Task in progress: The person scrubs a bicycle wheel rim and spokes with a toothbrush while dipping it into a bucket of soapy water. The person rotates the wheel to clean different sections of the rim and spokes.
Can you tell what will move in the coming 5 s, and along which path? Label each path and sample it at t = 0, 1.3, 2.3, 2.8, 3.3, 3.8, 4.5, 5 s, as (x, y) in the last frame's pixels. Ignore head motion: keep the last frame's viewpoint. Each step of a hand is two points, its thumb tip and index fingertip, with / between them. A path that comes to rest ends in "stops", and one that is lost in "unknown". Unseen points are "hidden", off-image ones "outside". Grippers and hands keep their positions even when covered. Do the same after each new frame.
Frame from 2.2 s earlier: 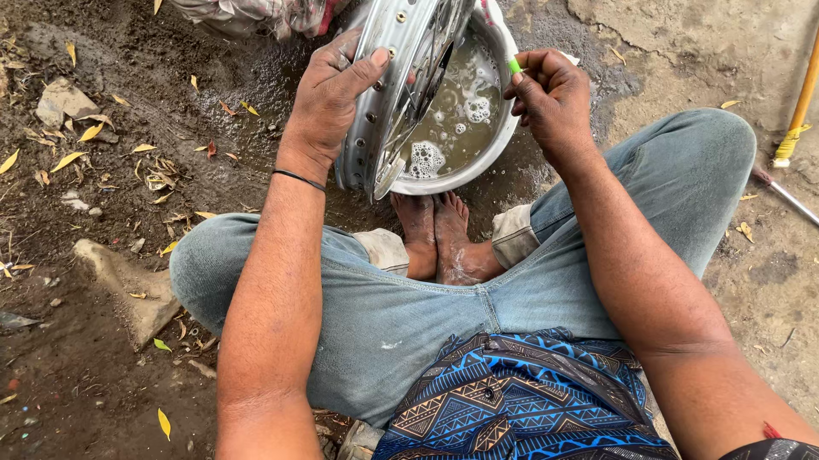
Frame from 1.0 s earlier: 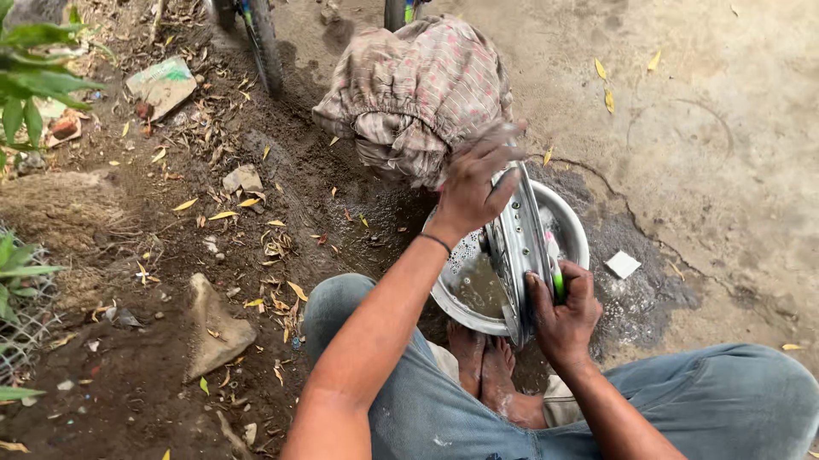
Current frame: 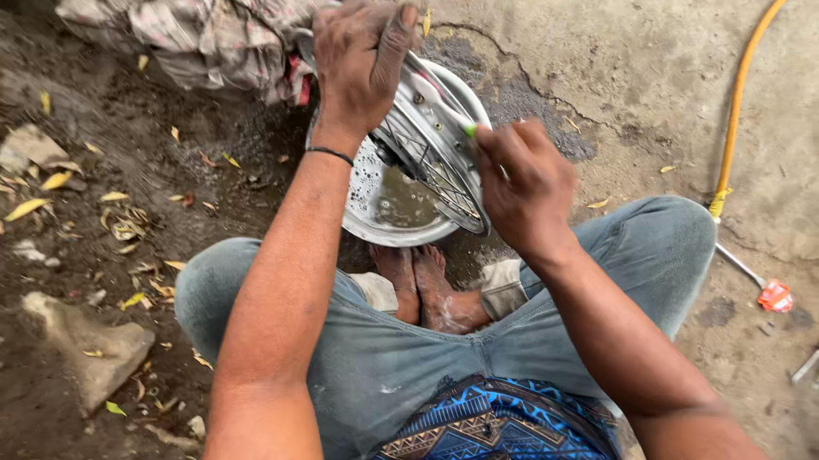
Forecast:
silver spoked wheel rim: (407, 138) (404, 94) (407, 121) (405, 116) (402, 115) (403, 117) (400, 93) (386, 90)
green and white toothbrush: (463, 124) (424, 119) (470, 158) (509, 187) (510, 188) (507, 169) (421, 135) (439, 159)
left hand: (406, 21)/(407, 47) outside/(385, 31) (379, 8)/(379, 40) (375, 10)/(375, 43) (379, 9)/(375, 40) (371, 17)/(371, 45) outside/(376, 36) (459, 133)/(422, 96)
right hand: (489, 161)/(494, 156) (459, 167)/(468, 163) (476, 169)/(476, 155) (510, 191)/(514, 182) (512, 185)/(517, 179) (514, 175)/(522, 176) (446, 159)/(452, 150) (445, 179)/(449, 168)

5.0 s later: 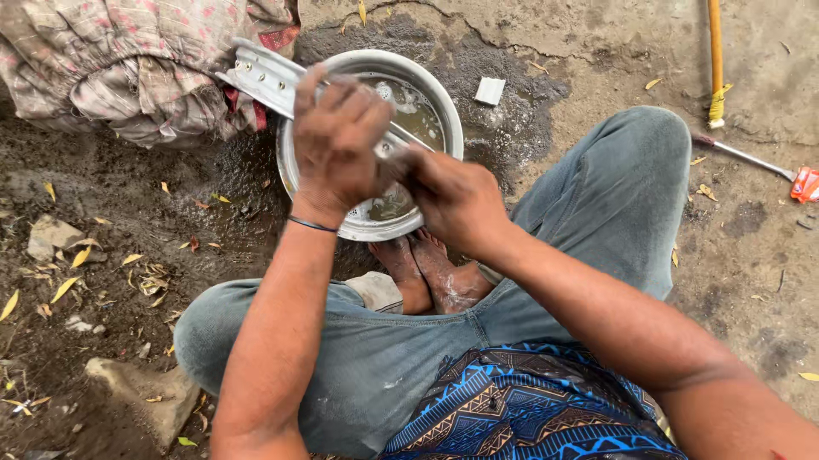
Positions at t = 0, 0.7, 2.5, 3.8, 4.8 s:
silver spoked wheel rim: (335, 118) (355, 134) (358, 131) (320, 114) (333, 134)
green and white toothbrush: (404, 167) (434, 190) (457, 162) (432, 153) (330, 89)
left hand: (402, 140)/(371, 115) (298, 64)/(306, 85) (329, 51)/(315, 72) (404, 139)/(412, 123) (319, 98)/(315, 84)
right hand: (414, 183)/(414, 173) (440, 202)/(443, 191) (459, 162)/(459, 155) (443, 161)/(450, 153) (343, 128)/(345, 120)

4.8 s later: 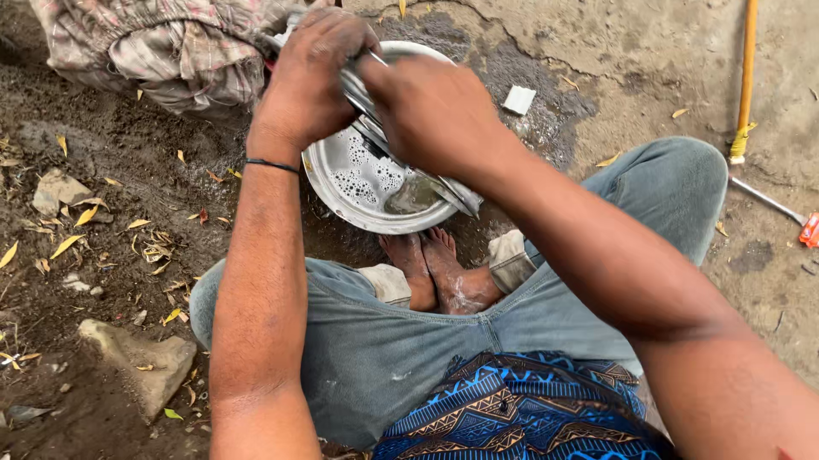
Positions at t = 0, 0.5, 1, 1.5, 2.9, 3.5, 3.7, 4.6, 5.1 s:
silver spoked wheel rim: (369, 109) (386, 104) (381, 103) (393, 102) (401, 105) (394, 103) (404, 105) (400, 104) (394, 97)
green and white toothbrush: (380, 61) (431, 124) (441, 124) (484, 156) (498, 155) (442, 142) (484, 184) (485, 152) (494, 156)
left hand: (360, 68)/(361, 52) (340, 75)/(366, 42) (341, 75)/(373, 41) (381, 83)/(411, 58) (361, 77)/(399, 51) (359, 71)/(400, 55) (357, 72)/(395, 55) (370, 72)/(405, 54) (339, 63)/(391, 32)
right hand: (385, 105)/(389, 98) (445, 151)/(446, 141) (460, 150)/(461, 142) (494, 174)/(497, 166) (499, 160)/(505, 163) (465, 171)/(473, 164) (487, 197)/(490, 186) (497, 173)/(503, 168) (494, 166)/(500, 161)

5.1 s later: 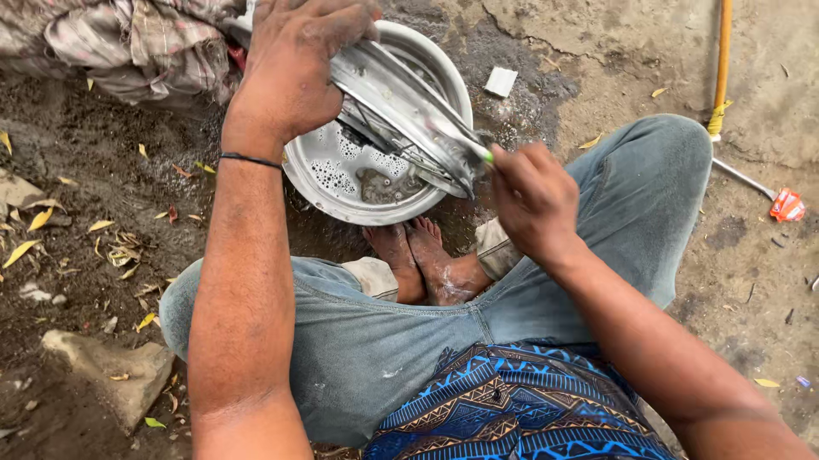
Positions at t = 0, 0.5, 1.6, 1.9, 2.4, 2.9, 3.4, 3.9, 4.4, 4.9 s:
silver spoked wheel rim: (374, 100) (376, 105) (375, 93) (385, 113) (379, 106) (379, 104) (379, 106) (375, 103) (374, 102) (363, 99)
green and white toothbrush: (479, 151) (469, 178) (396, 113) (480, 194) (470, 174) (457, 141) (450, 113) (426, 87) (421, 88) (440, 119)
left hand: (316, 70)/(363, 34) (315, 70)/(352, 44) (334, 76)/(360, 45) (321, 73)/(358, 56) (320, 72)/(358, 51) (317, 68)/(360, 44) (323, 66)/(361, 47) (330, 64)/(364, 43) (328, 68)/(362, 45) (388, 98)/(420, 65)
right hand: (481, 161)/(486, 155) (470, 183)/(476, 181) (427, 148)/(434, 145) (477, 198)/(480, 190) (471, 182)/(475, 175) (469, 161)/(476, 157) (473, 138)/(480, 136) (447, 112)/(466, 118) (454, 123)/(463, 124) (464, 145)/(472, 142)

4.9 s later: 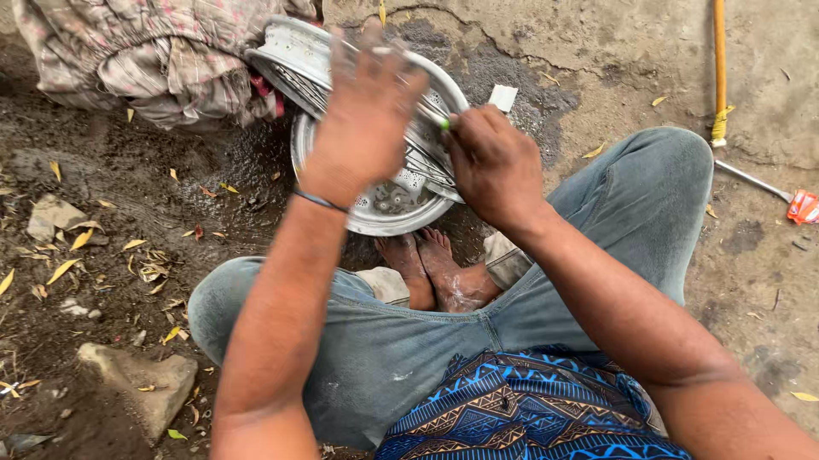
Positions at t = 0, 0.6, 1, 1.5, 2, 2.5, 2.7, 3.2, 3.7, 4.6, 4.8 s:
silver spoked wheel rim: (365, 105) (376, 111) (366, 113) (365, 108) (367, 104) (370, 105) (366, 116) (366, 114) (344, 90) (383, 113) (388, 110)
green and white toothbrush: (439, 121) (464, 131) (414, 101) (402, 129) (407, 131) (435, 124) (490, 174) (493, 172) (490, 173) (483, 190) (444, 154)
left hand: (388, 103)/(418, 70) (332, 83)/(360, 60) (338, 82)/(364, 70) (330, 84)/(364, 70) (333, 87)/(364, 73) (338, 85)/(373, 72) (335, 90)/(366, 80) (331, 91)/(367, 70) (422, 104)/(433, 95) (363, 97)/(389, 93) (367, 94)/(394, 88)
right hand: (463, 146)/(471, 142) (483, 155)/(490, 153) (446, 130)/(458, 130) (439, 156)/(446, 151) (437, 157)/(448, 153) (466, 149)/(472, 145) (487, 167)/(488, 160) (488, 165)/(493, 161) (488, 172)/(494, 164) (486, 197)/(482, 182) (464, 176)/(460, 161)

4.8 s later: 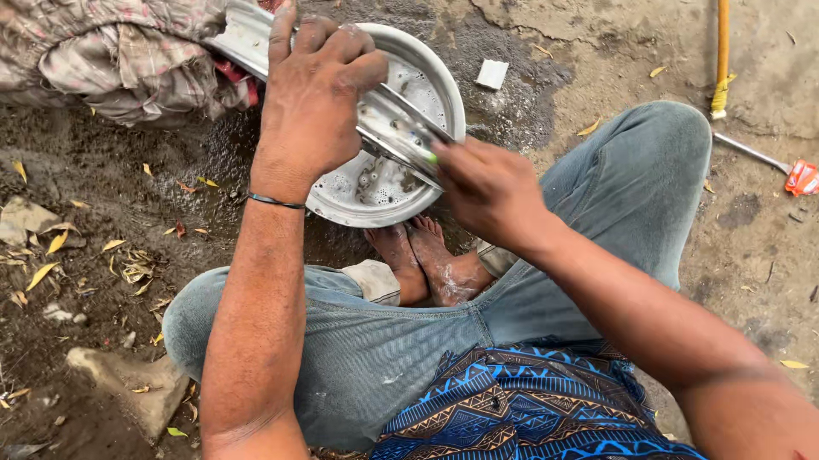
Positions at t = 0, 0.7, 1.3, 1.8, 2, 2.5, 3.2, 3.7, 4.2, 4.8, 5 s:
silver spoked wheel rim: (365, 109) (366, 103) (358, 113) (351, 110) (363, 103) (359, 103) (364, 113) (354, 114) (355, 114) (353, 118) (343, 106)
green and white toothbrush: (427, 155) (442, 146) (486, 191) (484, 185) (432, 137) (434, 154) (481, 200) (468, 216) (469, 217) (453, 199) (356, 83)
left hand: (342, 91)/(370, 85) (348, 90)/(377, 84) (342, 92)/(366, 98) (341, 97)/(367, 96) (346, 90)/(371, 89) (339, 90)/(370, 78) (341, 85)/(373, 69) (321, 89)/(349, 82) (320, 93)/(347, 82) (322, 94)/(344, 83) (328, 83)/(343, 70)
right hand: (449, 177)/(445, 162) (463, 165)/(462, 158) (484, 192)/(497, 187) (478, 190)/(501, 195) (456, 164)/(478, 167) (451, 169)/(473, 173) (478, 202)/(494, 206) (463, 210)/(477, 210) (463, 216)/(485, 219) (451, 208)/(470, 206) (385, 140)/(398, 134)

